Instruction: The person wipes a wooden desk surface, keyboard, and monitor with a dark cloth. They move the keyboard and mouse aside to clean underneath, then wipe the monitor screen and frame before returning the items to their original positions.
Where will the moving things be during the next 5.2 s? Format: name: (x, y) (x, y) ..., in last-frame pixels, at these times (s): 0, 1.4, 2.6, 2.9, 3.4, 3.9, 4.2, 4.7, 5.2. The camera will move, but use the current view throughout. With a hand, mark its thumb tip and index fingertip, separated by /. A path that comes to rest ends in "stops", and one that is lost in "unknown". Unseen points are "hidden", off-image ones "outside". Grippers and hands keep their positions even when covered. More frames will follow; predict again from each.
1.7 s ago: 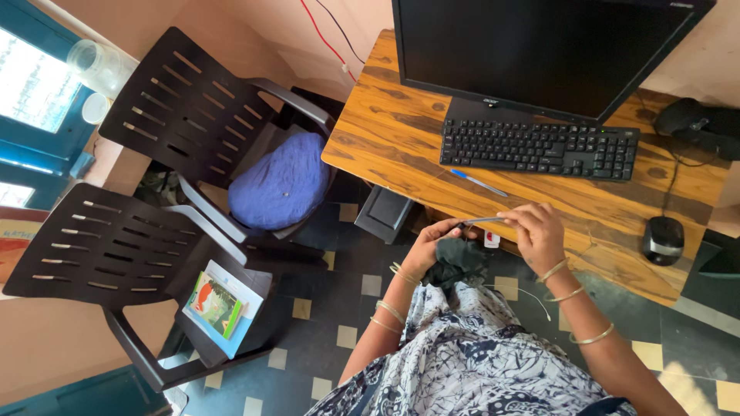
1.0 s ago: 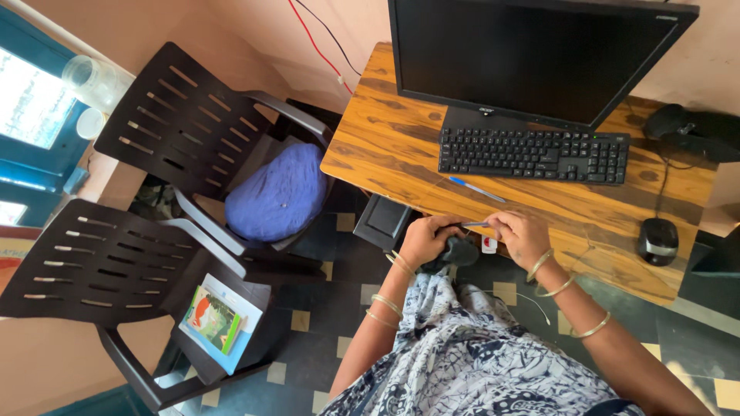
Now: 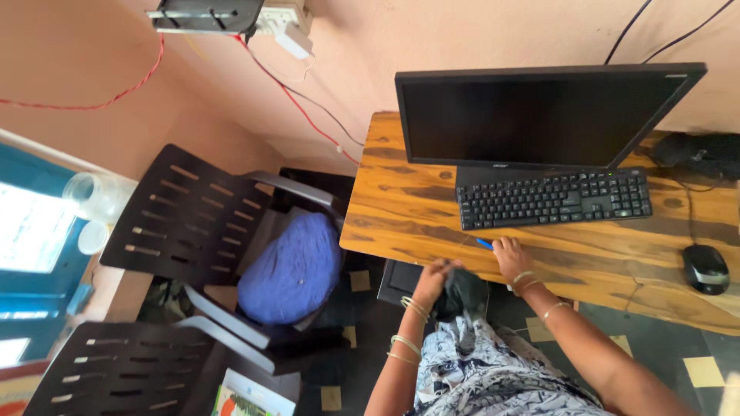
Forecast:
dark cleaning cloth: (461, 292) (512, 249) (617, 222) (654, 221) (670, 221) (680, 219) (690, 215) (643, 207) (677, 212)
clear pen with blue cap: (493, 247) (491, 211) (618, 183) (654, 187) (734, 187) (671, 188) (671, 189) outside outside
clear pen with dark tip: hidden (527, 264) hidden hidden (680, 250) (676, 235) (673, 226) (669, 211) (707, 218)
left hand: (457, 262)/(464, 265) (498, 207)/(508, 216) (605, 184)/(616, 191) (640, 182)/(651, 192) (642, 172)/(665, 186) (651, 178)/(662, 191) (655, 178)/(661, 190) (605, 167)/(621, 167) (644, 174)/(658, 168)
right hand: (491, 249)/(493, 245) (636, 264)/(623, 254) (620, 194)/(615, 187) (649, 195)/(646, 201) outside/(723, 179) (675, 214)/(667, 193) (683, 210)/(681, 194) outside outside

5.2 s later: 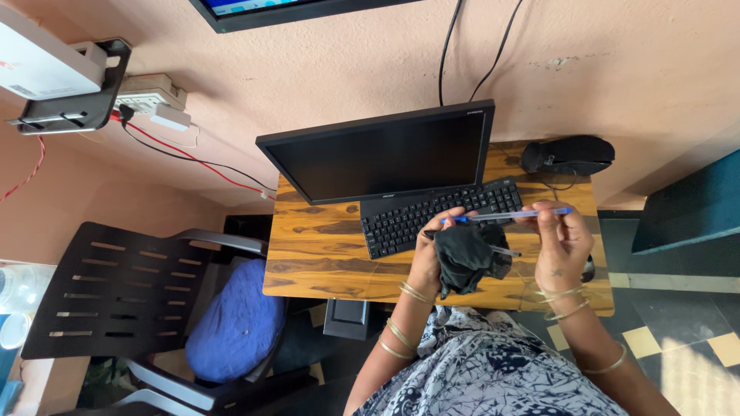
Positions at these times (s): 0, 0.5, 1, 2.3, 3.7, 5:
dark cleaning cloth: (466, 257) (468, 262) (467, 259) (319, 266) stops
clear pen with blue cap: (512, 215) (499, 228) (471, 229) (562, 250) (508, 253) hidden
clear pen with dark tip: (503, 251) hidden hidden (564, 261) (512, 257) hidden
black pencil pouch: (568, 155) (568, 155) (568, 155) (568, 155) (501, 242) (457, 254)
left hand: (450, 219)/(463, 210) (457, 223)/(469, 219) (448, 224)/(455, 211) (544, 220)/(541, 213) (465, 257)/(480, 234) (437, 285)/(432, 259)
right hand: (546, 212)/(538, 207) (519, 228)/(518, 223) (493, 240)/(488, 232) (577, 273)/(579, 264) (522, 260)/(521, 252) (548, 165)/(559, 162)

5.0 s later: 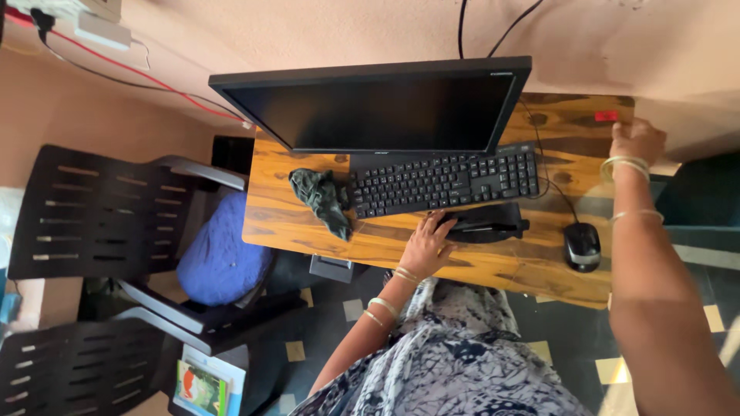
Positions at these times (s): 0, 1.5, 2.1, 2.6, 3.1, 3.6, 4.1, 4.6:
black pencil pouch: (483, 223) (481, 233) (475, 225) (453, 252) (366, 347) (230, 413) outside outside
left hand: (453, 247)/(452, 220) (434, 241)/(424, 209) (431, 234)/(431, 228) (428, 271)/(428, 256) (349, 372)/(347, 357) outside outside outside
right hand: (615, 120)/(630, 117) (434, 238)/(438, 231) (518, 215)/(528, 214) (476, 265)/(460, 242) (367, 356)/(355, 357) outside outside outside

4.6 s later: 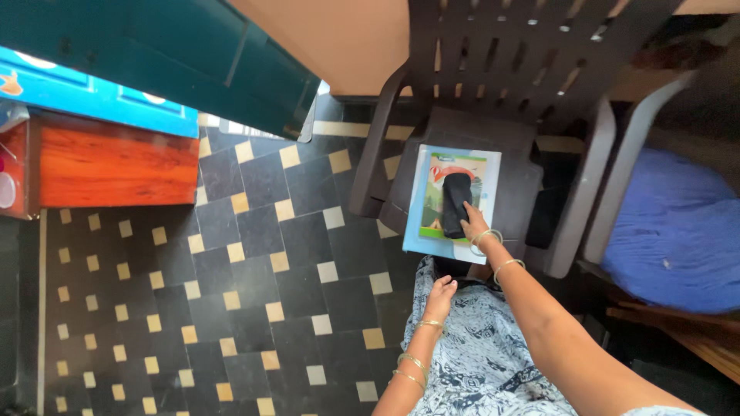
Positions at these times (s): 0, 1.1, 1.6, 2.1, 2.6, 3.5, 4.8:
black pencil pouch: (457, 205) (487, 168) stops
left hand: (456, 279)/(453, 273) (549, 264)/(549, 261) (734, 376)/(729, 377) outside outside outside outside
right hand: (455, 214)/(460, 189) (596, 317)/(597, 308) outside outside outside outside outside

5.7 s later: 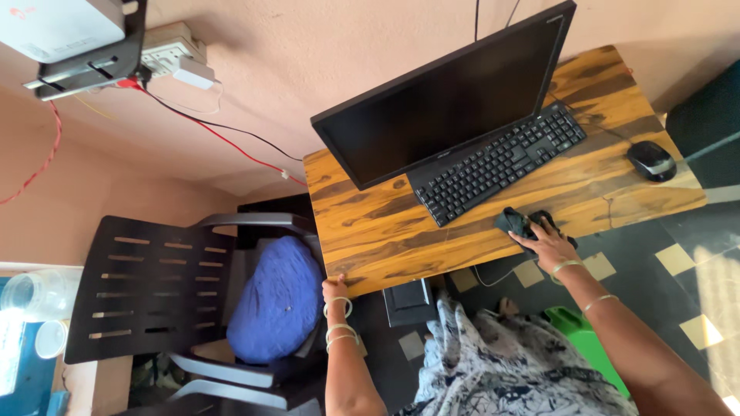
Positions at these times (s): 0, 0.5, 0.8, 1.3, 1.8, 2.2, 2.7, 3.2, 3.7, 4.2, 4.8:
dark cleaning cloth: (527, 228) (529, 219) (602, 160) (673, 164) (665, 170) (674, 213) (684, 248) (714, 199) (587, 167) (576, 212) (653, 204)
black keyboard: (501, 163) (501, 163) (501, 163) (501, 163) (501, 163) (501, 163) (501, 163) (506, 200) (498, 212) (475, 251) (452, 249)
black wired mouse: (651, 161) (651, 161) (651, 161) (651, 161) (651, 161) (651, 161) (651, 161) (651, 161) (651, 161) (651, 161) (658, 215)
wooden desk: (495, 179) (494, 173) (491, 173) (498, 173) (491, 175) (497, 195) (500, 208) stops
left hand: (344, 267)/(330, 276) (352, 271)/(339, 283) (359, 269)/(332, 290) (484, 225)/(438, 234) (494, 234)/(439, 234) (490, 253)/(435, 245) (490, 271)/(435, 258) (459, 244)/(428, 248) (423, 243)/(428, 240) (387, 274)/(395, 271) (398, 247)/(382, 248)
right hand: (546, 253)/(510, 234) (554, 237)/(521, 232) (613, 182)/(614, 162) (674, 127)/(678, 136) (658, 136)/(665, 148) (672, 174)/(681, 190) (683, 208)/(693, 225) (688, 194)/(719, 203) (574, 175)/(593, 166) (566, 229)/(586, 212) (626, 229)/(658, 205)

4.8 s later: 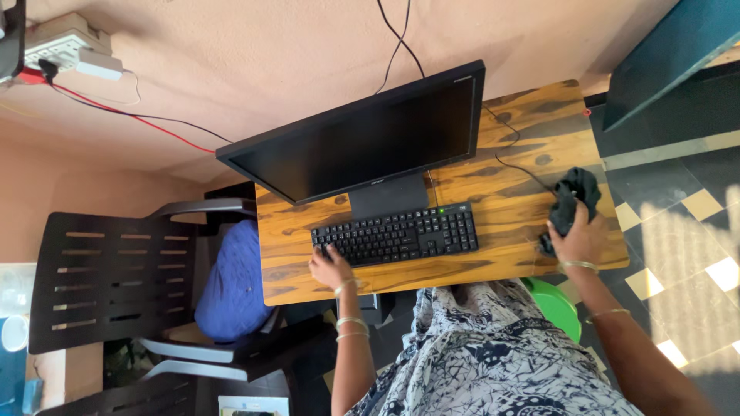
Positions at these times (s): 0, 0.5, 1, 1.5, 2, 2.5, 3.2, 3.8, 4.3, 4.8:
dark cleaning cloth: (571, 200) (590, 217) (546, 168) (582, 151) (508, 153) (507, 123) (512, 133) (545, 141) (459, 178) (445, 178)
black keyboard: (394, 237) (392, 238) (387, 251) stops
black wired mouse: (575, 211) (491, 222) (496, 221) (501, 230) (501, 218) (500, 226) (500, 217) (492, 205) (512, 169) (503, 177)
left hand: (331, 243)/(317, 245) (464, 241)/(457, 225) (521, 222)/(512, 195) (523, 215)/(507, 197) (513, 219)/(509, 205) (516, 209)/(507, 198) (510, 213)/(507, 186) (500, 231)/(495, 185) (535, 195)/(497, 146) (524, 202)/(490, 152)
right hand: (545, 224)/(576, 201) (562, 231)/(587, 231) (529, 183)/(527, 163) (556, 158)/(571, 140) (501, 170)/(493, 153) (496, 139)/(491, 122) (502, 152)/(494, 135) (535, 158)/(524, 145) (480, 170)/(471, 155) (455, 171)/(448, 162)

